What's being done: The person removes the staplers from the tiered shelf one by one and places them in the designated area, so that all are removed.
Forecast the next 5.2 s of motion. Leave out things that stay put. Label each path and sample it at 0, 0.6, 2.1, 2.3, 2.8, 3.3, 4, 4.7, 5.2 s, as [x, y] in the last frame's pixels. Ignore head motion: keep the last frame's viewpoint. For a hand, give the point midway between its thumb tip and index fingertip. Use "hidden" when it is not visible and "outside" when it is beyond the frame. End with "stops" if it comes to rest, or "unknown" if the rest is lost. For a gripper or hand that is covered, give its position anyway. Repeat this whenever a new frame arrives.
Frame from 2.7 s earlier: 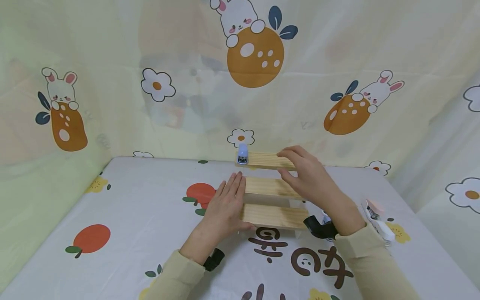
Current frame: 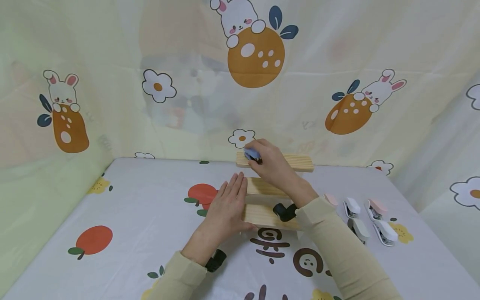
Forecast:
small blue stapler: [253, 155] [263, 155] [297, 170] [300, 172] [310, 178] [322, 186] [328, 194] [337, 208] [342, 216]
right hand: [254, 155] [265, 154] [297, 168] [300, 171] [310, 178] [320, 184] [327, 191] [333, 204] [335, 210]

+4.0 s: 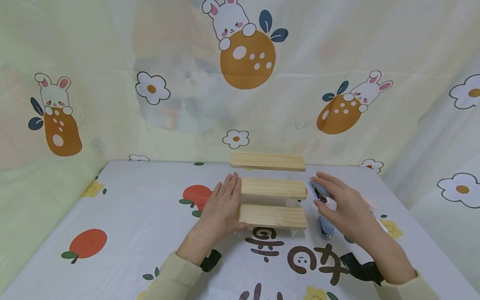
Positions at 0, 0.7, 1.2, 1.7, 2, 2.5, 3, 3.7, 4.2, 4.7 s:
small blue stapler: [319, 193] [328, 206] [332, 213] [334, 221] [335, 224] [336, 231] [336, 237] [334, 243] [334, 248] [334, 253]
right hand: [318, 189] [324, 201] [327, 208] [328, 215] [331, 218] [332, 225] [330, 233] [331, 240] [329, 249] [330, 252]

